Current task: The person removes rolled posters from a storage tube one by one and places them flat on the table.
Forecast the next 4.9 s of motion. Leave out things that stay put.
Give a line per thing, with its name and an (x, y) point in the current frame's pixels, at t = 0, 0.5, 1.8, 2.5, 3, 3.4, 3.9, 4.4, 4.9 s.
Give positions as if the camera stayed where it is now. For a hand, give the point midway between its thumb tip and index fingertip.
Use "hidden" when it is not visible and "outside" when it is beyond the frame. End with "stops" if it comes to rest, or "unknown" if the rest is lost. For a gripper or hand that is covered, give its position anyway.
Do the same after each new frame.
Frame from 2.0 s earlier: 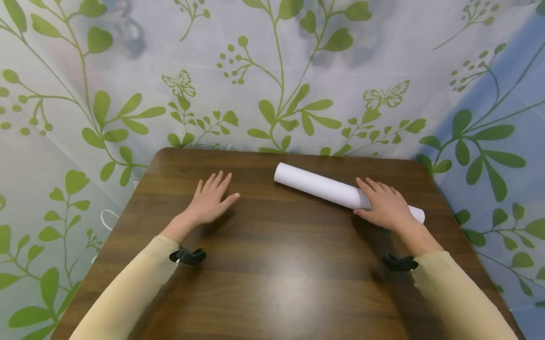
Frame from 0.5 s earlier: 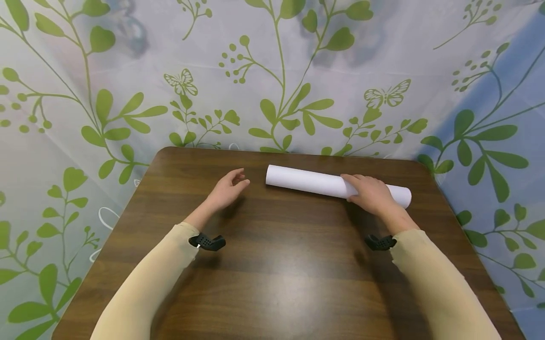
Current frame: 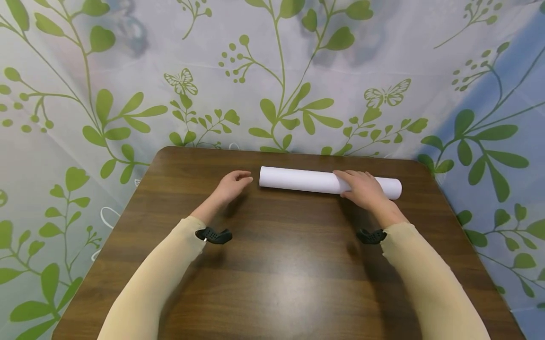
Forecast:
left hand: (254, 176) (264, 175) (268, 176) (269, 176) (268, 177) (267, 177) (263, 177) stops

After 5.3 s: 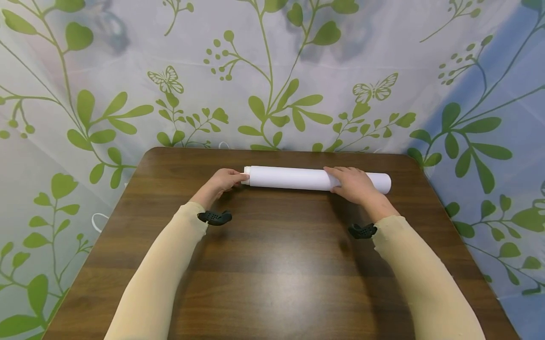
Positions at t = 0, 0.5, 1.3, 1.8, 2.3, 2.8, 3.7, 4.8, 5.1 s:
left hand: (250, 178) (249, 176) (248, 174) (247, 174) (246, 174) (245, 175) (245, 175) (241, 174) (242, 171)

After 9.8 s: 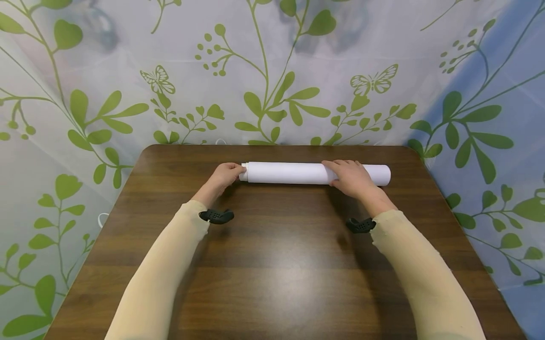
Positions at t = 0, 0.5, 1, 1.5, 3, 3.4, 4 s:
left hand: (249, 170) (248, 172) (245, 173) (241, 171) (238, 173) (234, 173) (229, 171)

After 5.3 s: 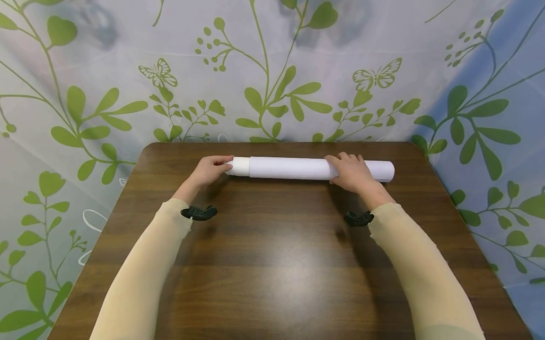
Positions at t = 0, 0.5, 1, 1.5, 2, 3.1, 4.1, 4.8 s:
rolled off-white poster: (238, 166) (241, 169) (242, 170) (238, 169) (237, 169) (234, 170) (223, 169) (221, 170)
left hand: (235, 162) (241, 164) (242, 164) (232, 165) (228, 167) (221, 171) (200, 171) (197, 167)

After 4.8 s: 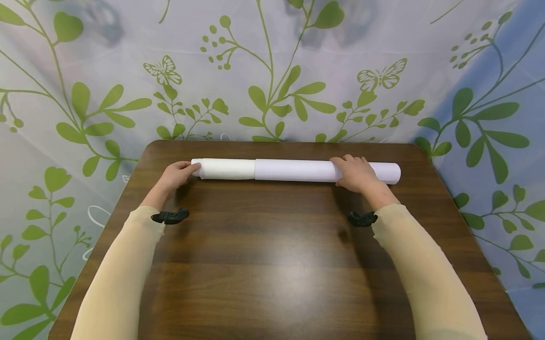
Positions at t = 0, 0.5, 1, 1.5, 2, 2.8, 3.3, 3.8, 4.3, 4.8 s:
white storage tube: (327, 171) (328, 172) (331, 172) (331, 172) (332, 173) (336, 174) stops
rolled off-white poster: (224, 169) (227, 171) (229, 171) (228, 169) (228, 170) (237, 171) (240, 171) (239, 173) (242, 176) (247, 175)
left hand: (199, 165) (203, 163) (210, 171) (208, 168) (210, 167) (222, 167) (223, 166) (220, 169) (226, 171) (237, 168)
right hand: (339, 172) (341, 173) (342, 173) (343, 172) (343, 173) (348, 174) (320, 169) (276, 172) (280, 177) (279, 176)

